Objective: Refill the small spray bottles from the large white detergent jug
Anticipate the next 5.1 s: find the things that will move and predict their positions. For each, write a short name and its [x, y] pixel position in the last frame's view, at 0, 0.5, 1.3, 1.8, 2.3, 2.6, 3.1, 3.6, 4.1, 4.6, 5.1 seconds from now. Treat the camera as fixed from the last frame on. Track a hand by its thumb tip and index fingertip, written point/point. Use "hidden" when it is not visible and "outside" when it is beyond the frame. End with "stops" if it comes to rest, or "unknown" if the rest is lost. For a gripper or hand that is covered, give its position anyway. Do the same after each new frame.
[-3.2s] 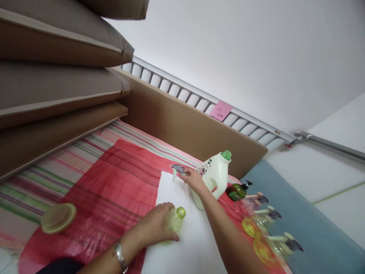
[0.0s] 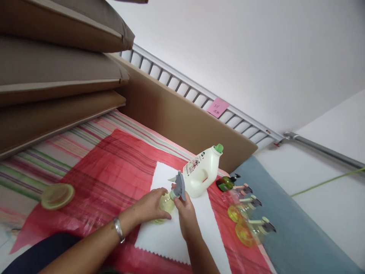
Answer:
grey trigger spray head with tube: [179, 186] [180, 189] [180, 189] [181, 189] [180, 188] [179, 190] [173, 190] [173, 192] [172, 195] [172, 195] [182, 189]
right hand: [175, 196]/[175, 185] [172, 196]/[174, 189] [171, 195]/[174, 186] [174, 197]/[176, 188] [185, 210]/[189, 199] [181, 198]/[174, 177] [178, 195]/[160, 181] [175, 200]/[159, 182] [174, 200]/[162, 177] [173, 202]/[161, 177] [185, 179]/[181, 174]

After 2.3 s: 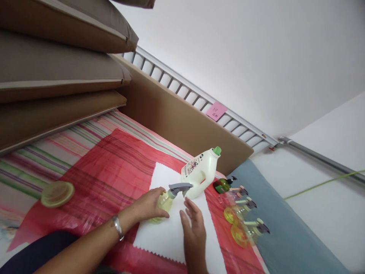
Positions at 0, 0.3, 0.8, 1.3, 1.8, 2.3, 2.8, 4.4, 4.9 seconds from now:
clear yellow spray bottle: [162, 205] [162, 206] [163, 206] [163, 206] [163, 207] [163, 206] [163, 205] [257, 264] [260, 262]
grey trigger spray head with tube: [180, 188] [178, 190] [173, 190] [173, 192] [172, 195] [172, 195] [181, 190] [292, 270] [286, 261]
right hand: [184, 210]/[188, 200] [181, 198]/[175, 177] [177, 195]/[160, 181] [174, 200]/[159, 182] [174, 200]/[161, 178] [172, 201]/[161, 178] [185, 179]/[181, 175] [304, 266]/[295, 266] [293, 251]/[285, 252]

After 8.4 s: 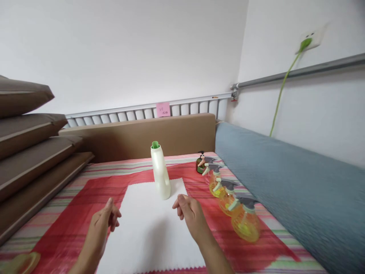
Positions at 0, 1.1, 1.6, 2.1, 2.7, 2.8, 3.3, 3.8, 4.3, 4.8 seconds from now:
right hand: [179, 195]/[175, 209] [173, 252]/[169, 212] [179, 209]/[181, 183] [173, 209]/[178, 188] [173, 211]/[179, 189] [173, 210]/[179, 188] [174, 210]/[181, 188] [172, 207]/[181, 189] [175, 213]/[184, 193] [185, 217]/[196, 202]

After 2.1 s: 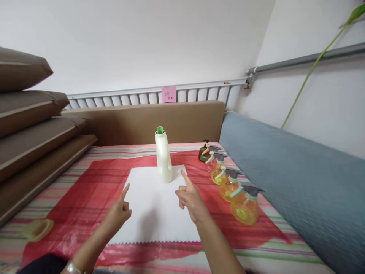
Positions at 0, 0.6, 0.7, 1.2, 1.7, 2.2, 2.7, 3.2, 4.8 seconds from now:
large white detergent jug: [164, 156] [164, 156] [164, 156] [164, 156] [164, 156] [164, 156] [164, 156] [158, 154] [122, 187]
left hand: [130, 208]/[126, 184] [131, 208]/[129, 184] [131, 208]/[129, 184] [133, 209]/[130, 185] [132, 210]/[129, 185] [137, 204]/[132, 184] [170, 161]/[162, 158] [160, 155]/[158, 155] [109, 194]/[105, 186]
right hand: [176, 192]/[182, 173] [176, 193]/[182, 174] [176, 193]/[182, 174] [177, 193]/[184, 174] [175, 190]/[184, 174] [177, 195]/[187, 178] [186, 200]/[197, 187] [187, 201]/[192, 191] [238, 218]/[263, 211]

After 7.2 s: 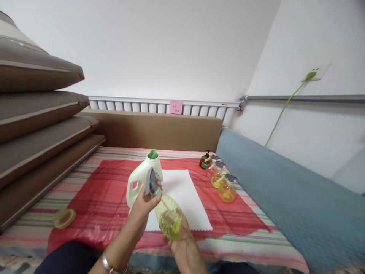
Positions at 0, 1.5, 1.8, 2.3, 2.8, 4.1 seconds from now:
clear yellow spray bottle: [169, 217] [169, 216] [167, 218] [167, 220] [175, 218] [192, 203]
grey trigger spray head with tube: [152, 183] [147, 186] [147, 188] [128, 178] [108, 174] [126, 172]
left hand: [159, 194]/[158, 181] [156, 192]/[156, 184] [155, 195]/[153, 187] [140, 182]/[139, 177] [122, 174]/[120, 174] [134, 171]/[134, 169]
right hand: [181, 223]/[177, 207] [179, 223]/[176, 209] [177, 224]/[174, 212] [178, 225]/[172, 215] [185, 223]/[178, 221] [204, 207]/[196, 204]

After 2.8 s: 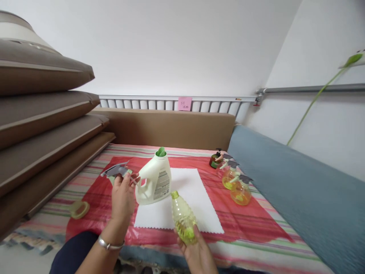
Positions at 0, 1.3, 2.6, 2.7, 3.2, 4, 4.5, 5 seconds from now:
large white detergent jug: [154, 179] [156, 177] [182, 177] [182, 177] [182, 177] [173, 176] [157, 175] [157, 175]
clear yellow spray bottle: [184, 218] [203, 204] [232, 166] [232, 164] [218, 157] [202, 150] [207, 175] [180, 212]
grey trigger spray head with tube: [117, 171] [135, 169] [171, 156] [171, 156] [171, 156] [160, 159] [140, 162] [120, 167]
left hand: [130, 172]/[129, 172] [143, 168]/[143, 167] [178, 162]/[175, 163] [178, 162]/[175, 162] [178, 162]/[175, 163] [167, 163]/[167, 163] [146, 163]/[150, 165] [129, 165]/[132, 164]
right hand: [195, 225]/[187, 222] [216, 209]/[206, 205] [236, 162]/[240, 158] [234, 161]/[239, 156] [219, 163]/[218, 146] [205, 159]/[198, 139] [218, 175]/[218, 167] [189, 213]/[190, 204]

